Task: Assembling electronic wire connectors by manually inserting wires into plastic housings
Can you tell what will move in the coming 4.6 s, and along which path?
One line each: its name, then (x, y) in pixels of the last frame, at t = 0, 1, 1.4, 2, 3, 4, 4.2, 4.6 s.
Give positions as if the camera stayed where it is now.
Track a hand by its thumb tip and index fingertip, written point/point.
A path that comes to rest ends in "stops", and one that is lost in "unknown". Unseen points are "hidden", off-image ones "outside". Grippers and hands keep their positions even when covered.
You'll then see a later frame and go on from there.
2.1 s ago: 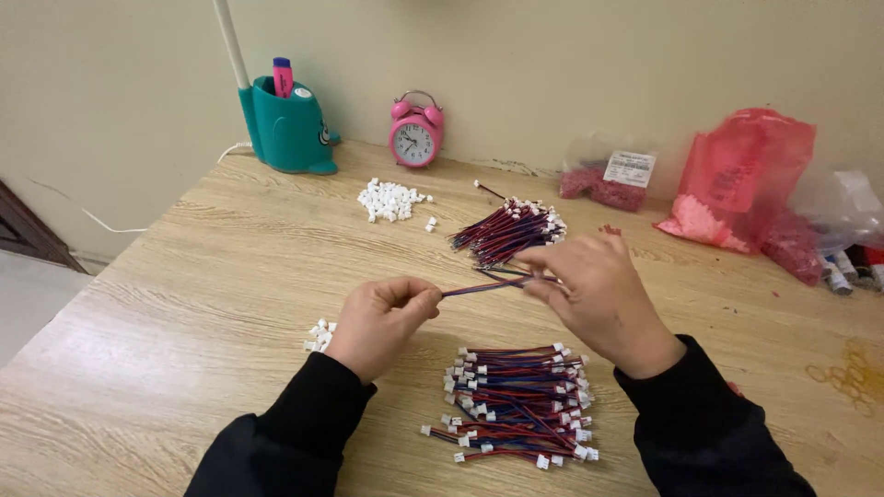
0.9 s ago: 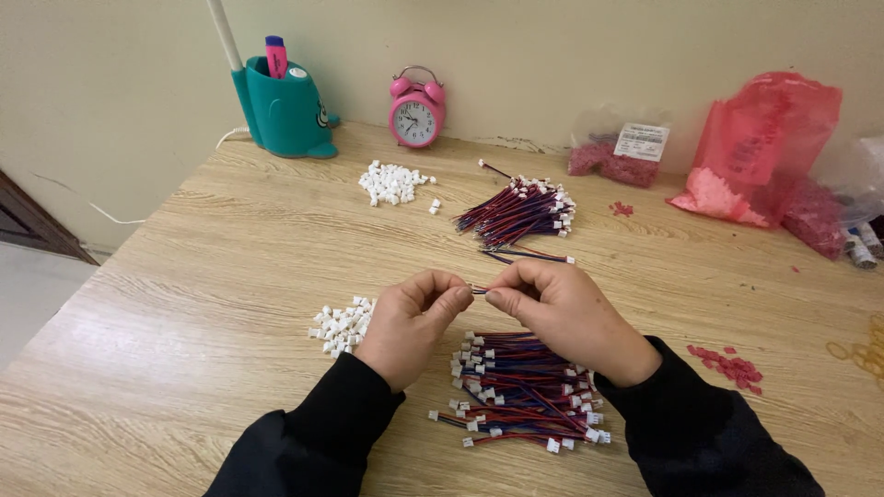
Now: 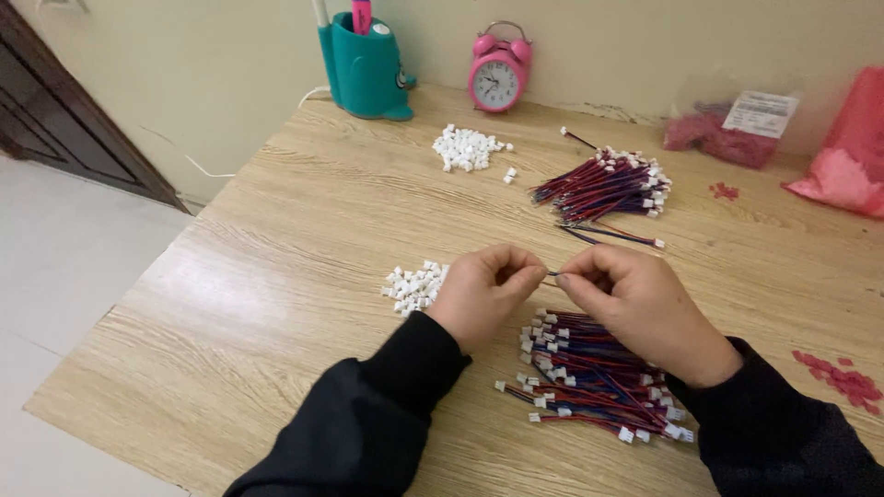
small white connector housing: hidden hidden hidden (493, 266) (544, 272) (548, 277) stops
left hand: (539, 273)/(540, 271) (493, 275)/(488, 221) (506, 270)/(501, 264) (505, 281)/(501, 262) (543, 278)/(546, 260) (542, 281)/(546, 267) (540, 282)/(545, 269) (548, 284)/(552, 269)
right hand: (566, 282)/(558, 279) (572, 278)/(562, 277) (570, 276)/(562, 277) (572, 276)/(563, 280) (579, 278)/(576, 284) stops

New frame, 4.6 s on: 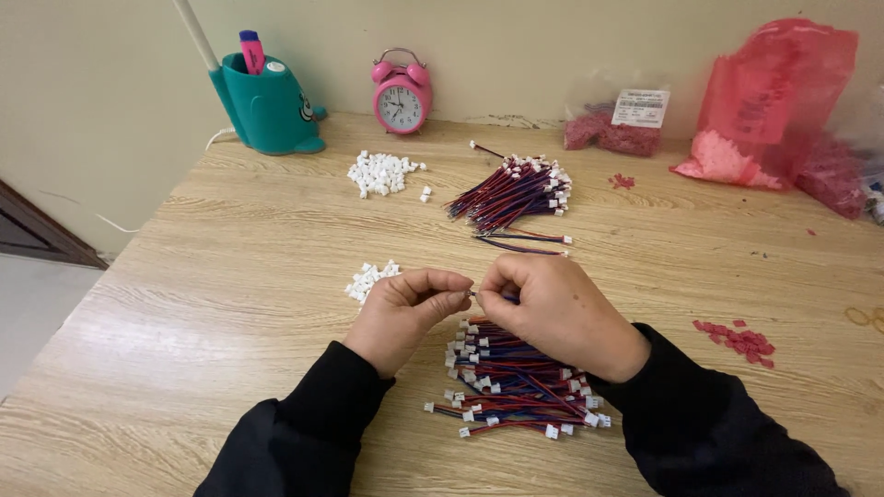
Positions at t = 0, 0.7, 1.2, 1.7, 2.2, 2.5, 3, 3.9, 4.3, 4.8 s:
small white connector housing: (467, 293) (466, 292) (467, 288) (469, 288) (465, 285) (448, 274) (459, 282) (463, 285) stops
left hand: (464, 296)/(466, 280) (465, 295)/(466, 271) (460, 287)/(469, 279) (462, 288)/(468, 284) (458, 287)/(463, 282) (443, 276)/(450, 273) (454, 282)/(459, 283) (455, 286)/(462, 287) stops

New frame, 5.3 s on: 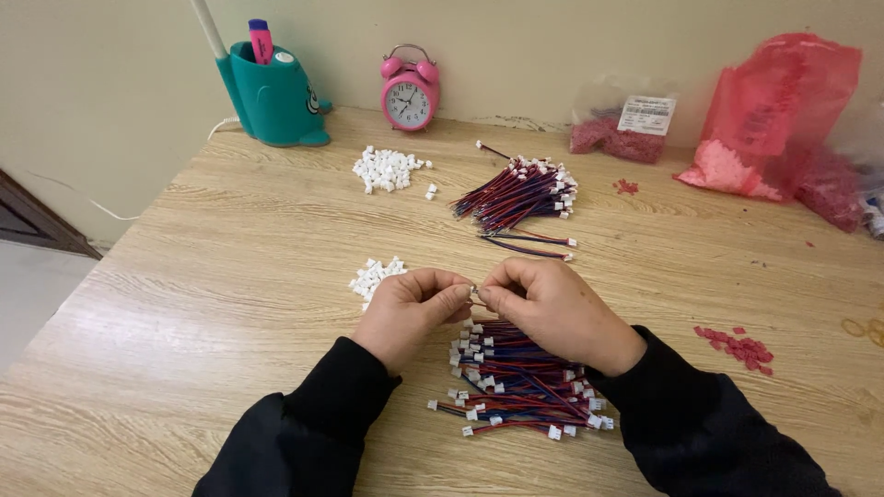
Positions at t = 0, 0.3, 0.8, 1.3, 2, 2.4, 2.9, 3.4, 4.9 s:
red and blue wire lead: (479, 294) (479, 296) (478, 295) (497, 284) (482, 284) (484, 284) (482, 287) (515, 305) (508, 321)
red and blue wire lead: (526, 251) (526, 251) (526, 251) (526, 251) (526, 251) (526, 251) (526, 251) (526, 251) (505, 271)
small white connector housing: (474, 289) (474, 290) (473, 287) (460, 276) (458, 280) (458, 280) (463, 283) hidden (470, 324)
left hand: (470, 289)/(470, 286) (473, 291)/(474, 291) (469, 286)/(474, 286) (454, 274)/(459, 277) (455, 275)/(453, 266) (455, 278)/(455, 265) (458, 281)/(459, 268) (480, 298)/(484, 285) (449, 282)/(459, 284)
right hand: (486, 292)/(485, 296) (486, 289)/(482, 298) (482, 288)/(480, 295) (480, 287)/(478, 283) (476, 286)/(485, 290) (480, 279)/(486, 286) (477, 281)/(486, 288) (553, 225)/(547, 221) (561, 266)/(552, 261)

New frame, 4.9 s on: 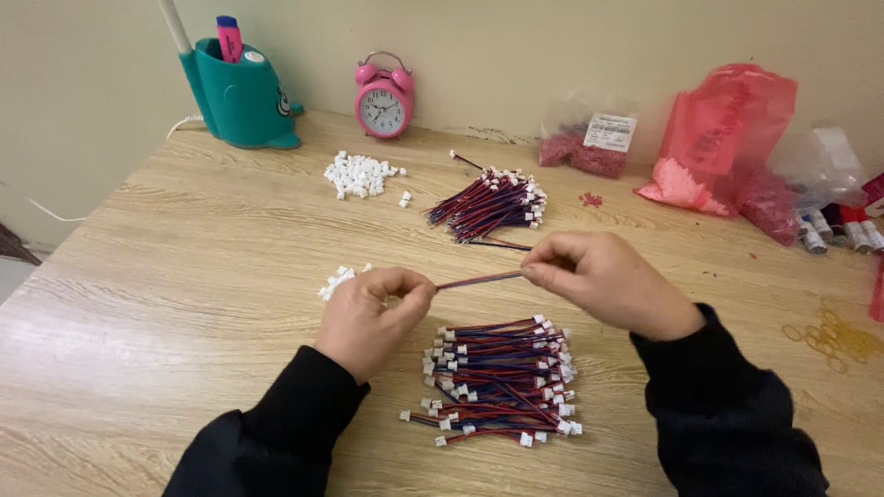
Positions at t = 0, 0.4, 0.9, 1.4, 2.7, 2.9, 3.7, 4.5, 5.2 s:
red and blue wire lead: (479, 279) (462, 303) (463, 293) (461, 295) (468, 292) (468, 292) (465, 294) stops
left hand: (423, 289)/(433, 291) (453, 307)/(459, 309) (448, 300)/(450, 295) (448, 294)/(450, 296) (400, 302)/(393, 283) (407, 316)/(410, 293) (429, 299)/(434, 282) (442, 303)/(444, 287) (443, 304)/(445, 290)
right hand: (533, 273)/(524, 268) (465, 300)/(464, 310) (475, 289)/(478, 299) (469, 289)/(457, 291) (474, 288)/(471, 296) (472, 289)/(470, 296) (470, 294)/(468, 301) stops

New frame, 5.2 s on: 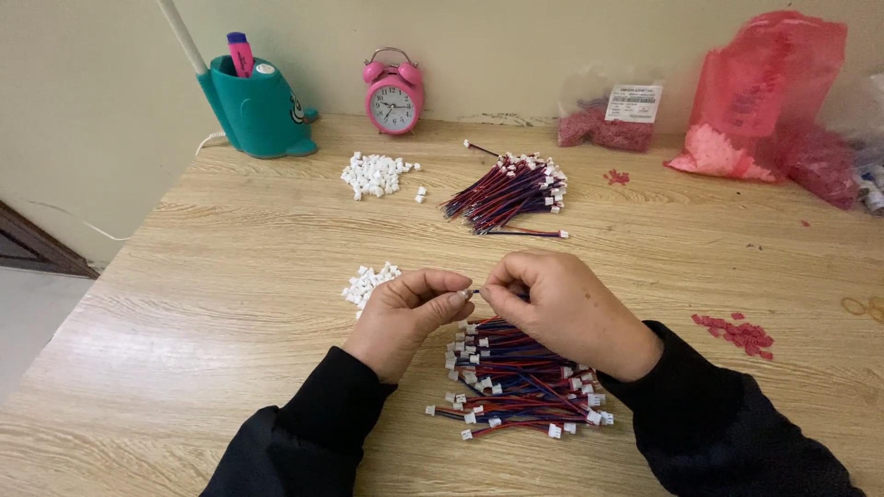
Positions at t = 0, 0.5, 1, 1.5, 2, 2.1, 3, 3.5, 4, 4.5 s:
red and blue wire lead: (479, 291) (479, 291) (474, 295) (486, 285) (470, 283) (471, 285) (475, 283) (475, 284) (470, 287) (524, 315)
left hand: (463, 297)/(464, 283) (463, 298)/(464, 283) (468, 299)/(471, 285) (454, 285)/(457, 273) (455, 285)/(459, 274) (453, 285)/(458, 273) (453, 288)/(459, 276) (453, 288)/(459, 275) (458, 291)/(461, 278) (497, 326)/(502, 306)
right hand: (488, 290)/(488, 296) (485, 290)/(488, 302) (479, 296)/(482, 304) (476, 288)/(473, 290) (469, 290)/(473, 295) (471, 292)/(480, 296) (480, 287)/(492, 296) (476, 280)/(488, 292) (473, 288)/(482, 296) (558, 241)/(558, 230)

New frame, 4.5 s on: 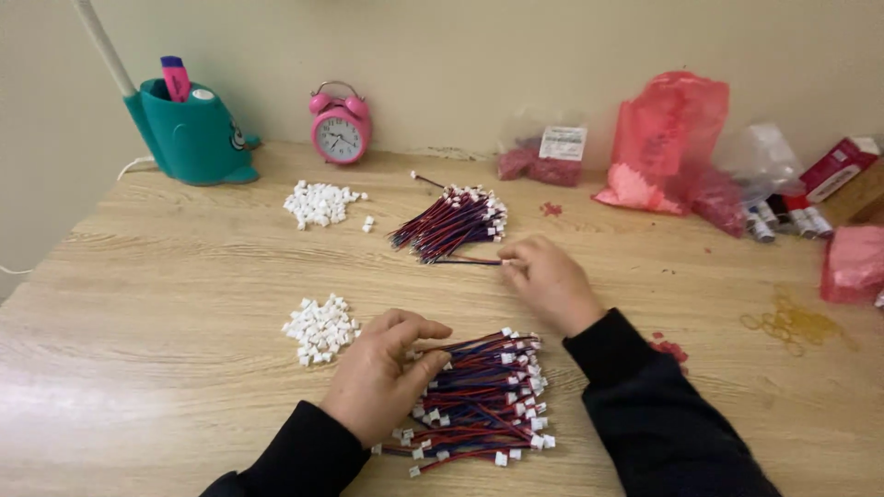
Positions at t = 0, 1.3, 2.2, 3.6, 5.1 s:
red and blue wire lead: (470, 342) (435, 356) stops
red and blue wire lead: (467, 261) (412, 305) (420, 326) (416, 319) (426, 317)
left hand: (444, 354)/(449, 334) (426, 323)/(406, 272) (419, 327)/(425, 330) (412, 320)/(418, 317) (402, 312)/(407, 307)
right hand: (501, 269)/(501, 258) (448, 305)/(440, 292) (424, 327)/(424, 331) (426, 323)/(423, 325) (433, 319)/(432, 325)

